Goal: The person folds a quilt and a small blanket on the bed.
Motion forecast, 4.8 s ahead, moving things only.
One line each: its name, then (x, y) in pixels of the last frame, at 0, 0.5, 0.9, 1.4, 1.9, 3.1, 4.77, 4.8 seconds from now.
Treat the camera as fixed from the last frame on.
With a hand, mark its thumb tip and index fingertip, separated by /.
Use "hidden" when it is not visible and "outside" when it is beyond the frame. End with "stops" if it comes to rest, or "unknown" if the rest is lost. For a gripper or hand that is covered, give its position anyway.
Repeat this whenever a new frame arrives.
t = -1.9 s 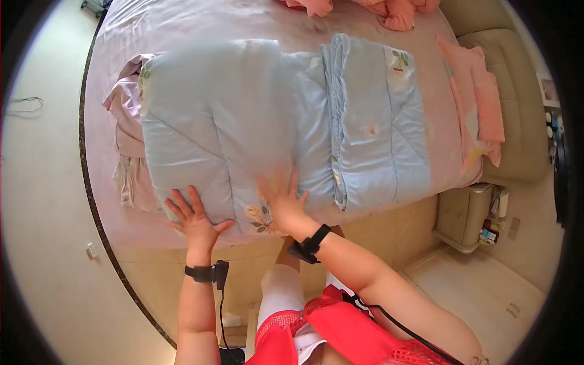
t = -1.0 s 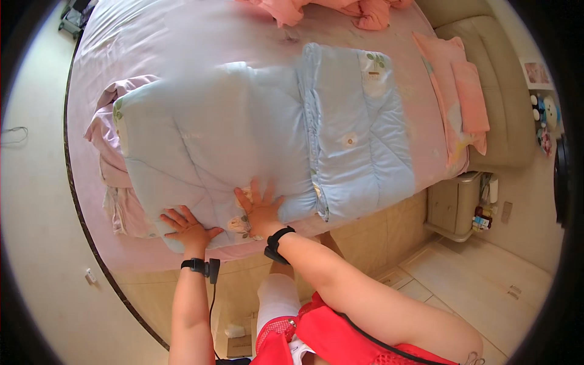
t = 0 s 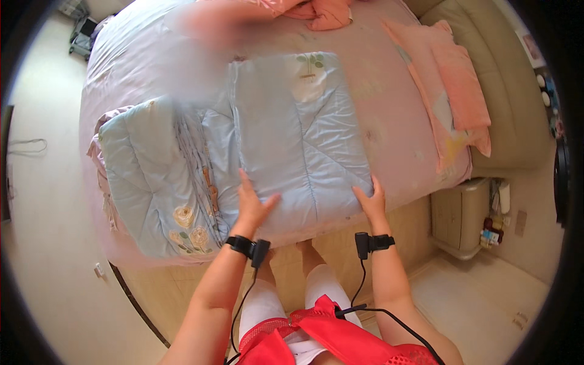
light blue quilt: (239, 155) (239, 156) (231, 161) (157, 187) (132, 194) (132, 200) (154, 182) (155, 180)
left hand: (276, 195)/(241, 170) (297, 210)/(275, 181) (303, 232)/(283, 196) (239, 249)/(220, 219) (176, 264)/(178, 250) (134, 248)/(120, 238) (139, 226)/(134, 213) (139, 227)/(136, 215)
right hand: (358, 190)/(372, 176) (358, 192)/(362, 179) (364, 201)/(359, 181) (188, 293)/(185, 253) (158, 242)/(137, 208) (181, 256)/(164, 215) (198, 215)/(217, 187) (196, 217)/(215, 190)

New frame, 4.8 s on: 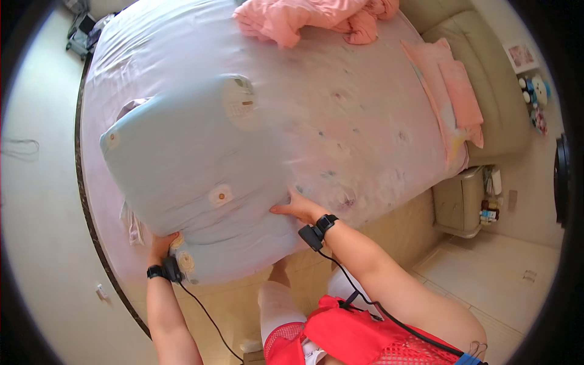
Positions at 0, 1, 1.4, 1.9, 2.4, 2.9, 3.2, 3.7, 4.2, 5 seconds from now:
light blue quilt: (206, 178) (356, 140) (364, 143) (364, 141) (351, 142) (351, 145) (353, 145) (353, 144) (349, 143) (360, 130)
left hand: (178, 234)/(170, 221) (350, 190)/(322, 177) (369, 176)/(348, 140) (341, 143)/(334, 94) (330, 149)/(314, 102) (333, 146)/(311, 101) (353, 148)/(341, 100) (361, 224)/(361, 178) (357, 209)/(352, 171) (331, 225)/(314, 184)
right hand: (273, 212)/(280, 186) (420, 192)/(421, 166) (406, 212)/(415, 165) (397, 212)/(398, 163) (378, 202)/(382, 162) (376, 201)/(383, 161) (396, 203)/(398, 159) (392, 139)/(381, 92) (381, 135)/(371, 93) (384, 132)/(376, 92)

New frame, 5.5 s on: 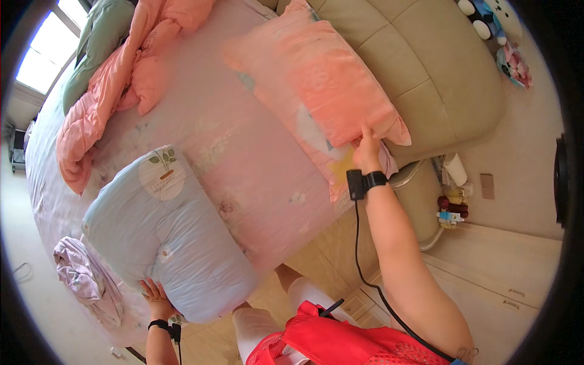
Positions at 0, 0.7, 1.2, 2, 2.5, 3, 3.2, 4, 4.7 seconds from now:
light blue quilt: (172, 233) (171, 235) (141, 252) (188, 225) stops
small folded coral blanket: (345, 99) (269, 199) (100, 300) (124, 289) (125, 284) (140, 254) (145, 246) (151, 247) (150, 249)
pink pillow with star: (306, 99) (306, 99) (306, 99) (306, 99) (306, 99) (306, 99) (306, 99) (318, 85) (301, 101)
left hand: (182, 312)/(155, 282) (186, 311)/(163, 279) (194, 307)/(169, 276) (156, 307)/(131, 284) (159, 281)/(115, 254) (169, 254)/(131, 220) (167, 246)/(128, 218) (154, 251)/(131, 231) (157, 261)/(138, 244)
right hand: (365, 121)/(363, 122) (321, 183)/(306, 154) (185, 335)/(178, 311) (188, 292)/(194, 265) (198, 310)/(184, 266) (198, 296)/(185, 252) (199, 295)/(184, 249) (339, 144)/(338, 121) (320, 164)/(318, 145)

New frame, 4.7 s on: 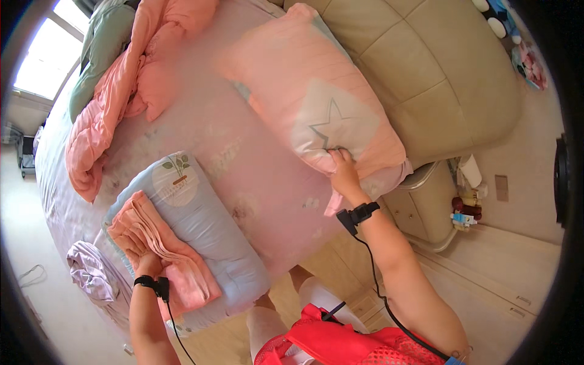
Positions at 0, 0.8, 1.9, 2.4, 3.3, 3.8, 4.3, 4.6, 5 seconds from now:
light blue quilt: (203, 228) (203, 228) (203, 228) (203, 228) (203, 228) (203, 228) (203, 228) (176, 245) (187, 241)
small folded coral blanket: (164, 254) (165, 252) (169, 250) (164, 256) (172, 248) (165, 262) (164, 266) (176, 255) (186, 249)
pink pillow with star: (315, 105) (307, 104) (322, 101) (303, 105) (312, 110) stops
left hand: (172, 264)/(152, 248) (176, 265)/(144, 236) (177, 261)/(141, 230) (176, 265)/(145, 238) (181, 254)/(143, 226) (176, 276)/(140, 250) (171, 296)/(137, 287) (162, 282)/(151, 270) (173, 275)/(170, 263)
right hand: (335, 170)/(333, 150) (309, 161)/(313, 125) (297, 90)/(297, 83) (287, 106)/(301, 79) (216, 266)/(205, 231) (210, 294)/(210, 253) (221, 284)/(241, 243) (224, 266)/(248, 224) (232, 259)/(262, 223)

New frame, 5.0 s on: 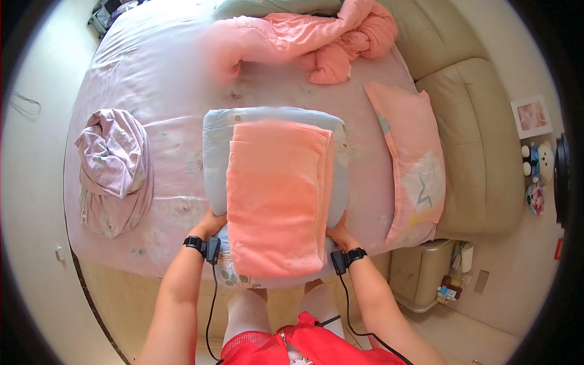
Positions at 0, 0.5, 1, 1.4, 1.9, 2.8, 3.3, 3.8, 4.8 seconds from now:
light blue quilt: (276, 192) (271, 202) (326, 216) (430, 161) (438, 163) (436, 157) (439, 159) (436, 152) (436, 152)
small folded coral blanket: (278, 197) (287, 211) (366, 225) (472, 173) (480, 159) (472, 153) (473, 149) stops
left hand: (237, 214)/(228, 201) (238, 234)/(234, 223) (294, 257)/(290, 245) (432, 192)/(424, 177) (439, 193)/(429, 174) (419, 223)/(403, 193) (427, 226)/(413, 198) (374, 244)/(364, 234) (175, 210)/(156, 199)
right hand: (319, 228)/(348, 214) (329, 245)/(332, 227) (389, 250)/(385, 231) (478, 203)/(476, 189) (478, 191)/(484, 180) (465, 212)/(459, 207) (459, 200)/(449, 197) (429, 225)/(425, 224) (269, 230)/(276, 206)

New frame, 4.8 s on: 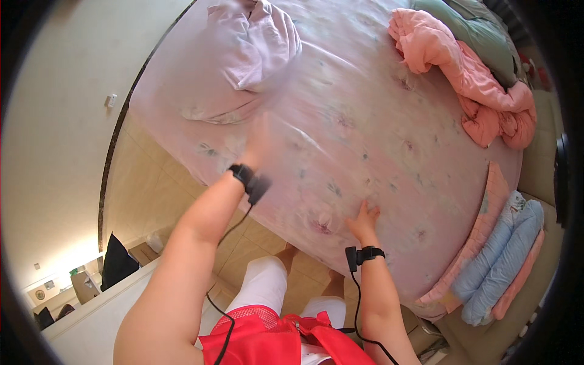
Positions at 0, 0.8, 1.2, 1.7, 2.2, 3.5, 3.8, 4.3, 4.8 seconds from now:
lilac floral sheet: (245, 59) (237, 66) (277, 150) (281, 181) (282, 186) (276, 220) (273, 218) (273, 288) (216, 324)
left hand: (283, 139)/(271, 115) (280, 114)/(275, 103) (307, 254)/(319, 244) (315, 284)/(322, 273) (285, 228)/(280, 214) (242, 295)/(245, 273) (228, 280)/(235, 264) (329, 333)/(335, 323) (282, 360)/(303, 340)
right hand: (349, 219)/(368, 202) (340, 221)/(365, 200) (348, 222)/(374, 200) (328, 243)/(341, 217) (333, 231)/(347, 209) (344, 193)/(345, 188) (376, 230)/(375, 225) (337, 324)/(331, 309) (301, 342)/(290, 326)

